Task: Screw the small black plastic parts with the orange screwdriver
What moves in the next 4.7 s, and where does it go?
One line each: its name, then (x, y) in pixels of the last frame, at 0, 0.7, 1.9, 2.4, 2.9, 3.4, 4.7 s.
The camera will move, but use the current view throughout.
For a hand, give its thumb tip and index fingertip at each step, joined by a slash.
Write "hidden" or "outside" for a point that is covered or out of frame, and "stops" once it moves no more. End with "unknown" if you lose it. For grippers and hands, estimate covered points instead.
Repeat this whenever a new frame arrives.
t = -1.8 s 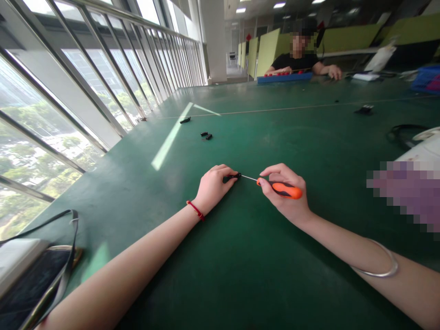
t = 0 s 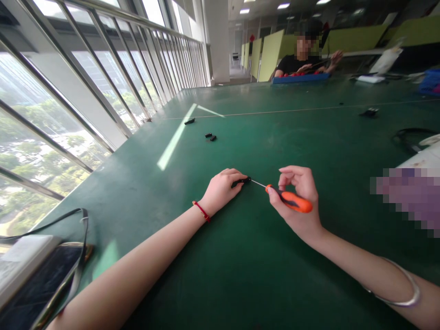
orange and black screwdriver: (285, 196) (292, 199) (290, 194) (289, 204) (289, 198) (291, 204) (294, 201)
right hand: (270, 191)/(280, 176) (277, 197)/(281, 190) (279, 199)/(285, 187) (273, 202)/(276, 195) (278, 198)/(280, 189) (275, 199)/(279, 186) (276, 195)/(283, 182)

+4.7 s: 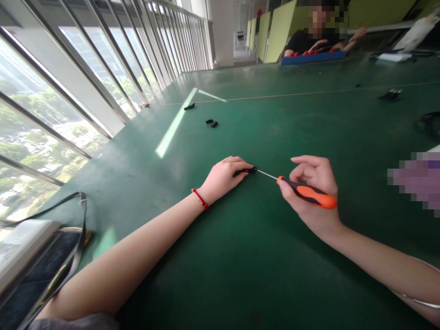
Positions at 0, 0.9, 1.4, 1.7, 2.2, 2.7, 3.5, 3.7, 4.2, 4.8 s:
orange and black screwdriver: (300, 189) (296, 181) (296, 195) (295, 195) (296, 194) (295, 188) (293, 199) (292, 197) (292, 196) (293, 194)
right hand: (280, 183)/(289, 169) (281, 185)/(289, 169) (276, 190)/(278, 180) (278, 190)/(279, 179) (277, 189)/(281, 181) (279, 188)/(286, 173) (274, 195)/(273, 194) (275, 193)/(273, 192) (275, 193)/(274, 191) (275, 190)/(277, 182)

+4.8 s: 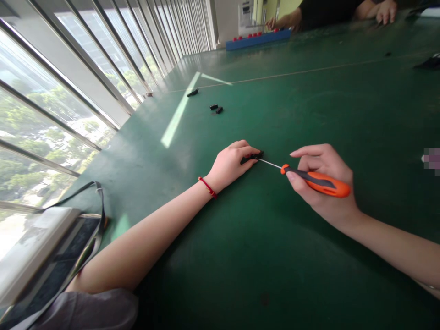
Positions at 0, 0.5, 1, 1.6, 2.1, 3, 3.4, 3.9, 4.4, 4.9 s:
orange and black screwdriver: (307, 178) (306, 174) (304, 179) (304, 177) (309, 179) (298, 180) (298, 181) (301, 181) (305, 175) (297, 174)
left hand: (254, 161)/(262, 155) (254, 161)/(262, 155) (254, 160)/(262, 155) (254, 160)/(261, 155) (255, 159)/(260, 155) (253, 154)/(251, 156) (248, 153)/(259, 153) (247, 155)/(256, 154) (248, 162)/(257, 153) (250, 159)/(254, 150)
right hand: (286, 175)/(290, 165) (288, 174)/(292, 164) (287, 177)/(291, 161) (287, 178)/(291, 162) (288, 177)/(288, 174) (281, 182)/(279, 179) (282, 181)/(280, 178) (284, 178)/(283, 178) (287, 172)/(285, 172) (280, 176)/(278, 173)

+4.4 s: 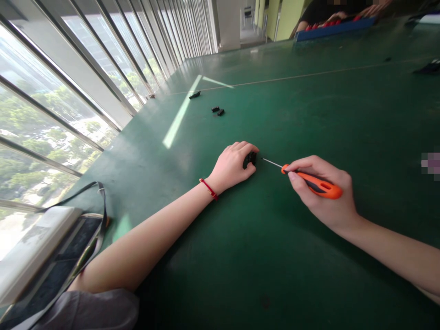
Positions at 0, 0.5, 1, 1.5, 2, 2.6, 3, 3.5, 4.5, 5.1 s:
orange and black screwdriver: (305, 178) (298, 177) (296, 178) (291, 184) (289, 189) (289, 188) (305, 180) (305, 178) (299, 167) (301, 167)
small black plastic part: (250, 159) (251, 157) (252, 156) (252, 157) (252, 156) (252, 156) (258, 155) (259, 155) (262, 153) (262, 153)
left hand: (249, 164)/(258, 155) (252, 162)/(256, 152) (256, 160)/(258, 151) (257, 158)/(261, 152) (258, 160)/(260, 152) (258, 158)/(261, 152) (253, 156)/(257, 149) (249, 158)/(260, 151) (284, 178)/(294, 165) (280, 178)/(299, 170)
right hand: (288, 175)/(286, 175) (281, 179)/(279, 176) (281, 180)/(280, 177) (276, 189)/(274, 185) (275, 195)/(271, 190) (275, 194)/(271, 189) (288, 178)/(286, 180) (289, 175)/(286, 178) (281, 173)/(284, 168) (286, 171)/(287, 168)

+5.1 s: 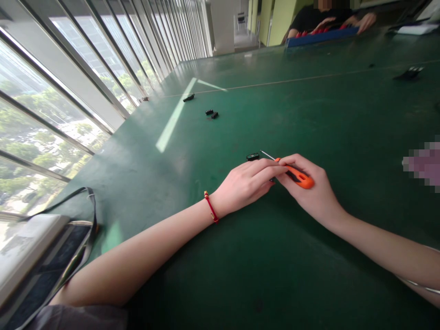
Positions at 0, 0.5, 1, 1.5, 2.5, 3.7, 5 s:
small black plastic part: (253, 157) (253, 157) (269, 173) (270, 171) (269, 168) (135, 163) (133, 165)
left hand: (270, 181)/(288, 173) (271, 181)/(290, 177) (266, 177)/(284, 170) (266, 173)/(278, 172) (267, 171)/(270, 169) (138, 167)/(133, 167) (131, 168)/(128, 165)

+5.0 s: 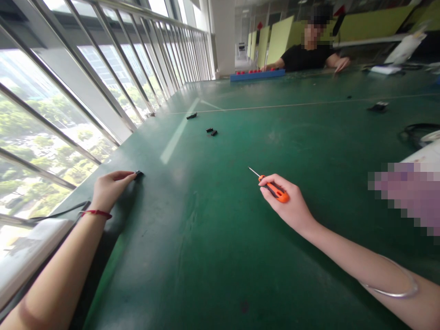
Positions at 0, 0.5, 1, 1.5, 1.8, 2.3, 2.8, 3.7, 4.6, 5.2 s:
orange and black screwdriver: (269, 185) (268, 186) (267, 187) (267, 187) (267, 188) (272, 159) (276, 168) (276, 169) (276, 172) (274, 164)
small black plastic part: (139, 175) (139, 175) (138, 172) (212, 166) (237, 153) (238, 160) (241, 164) stops
left hand: (137, 178)/(135, 175) (136, 178)/(135, 174) (137, 176)/(135, 173) (213, 171)/(212, 167) (236, 158)/(239, 154) (240, 162)/(245, 160) (241, 167)/(246, 165) stops
right hand: (262, 190)/(261, 190) (261, 191)/(260, 192) (260, 193)/(259, 192) (258, 191)/(257, 191) (256, 192)/(251, 187) (262, 160)/(261, 157) (264, 162)/(267, 165) (262, 163)/(266, 161) (261, 166)/(263, 163) (262, 167)/(274, 150)

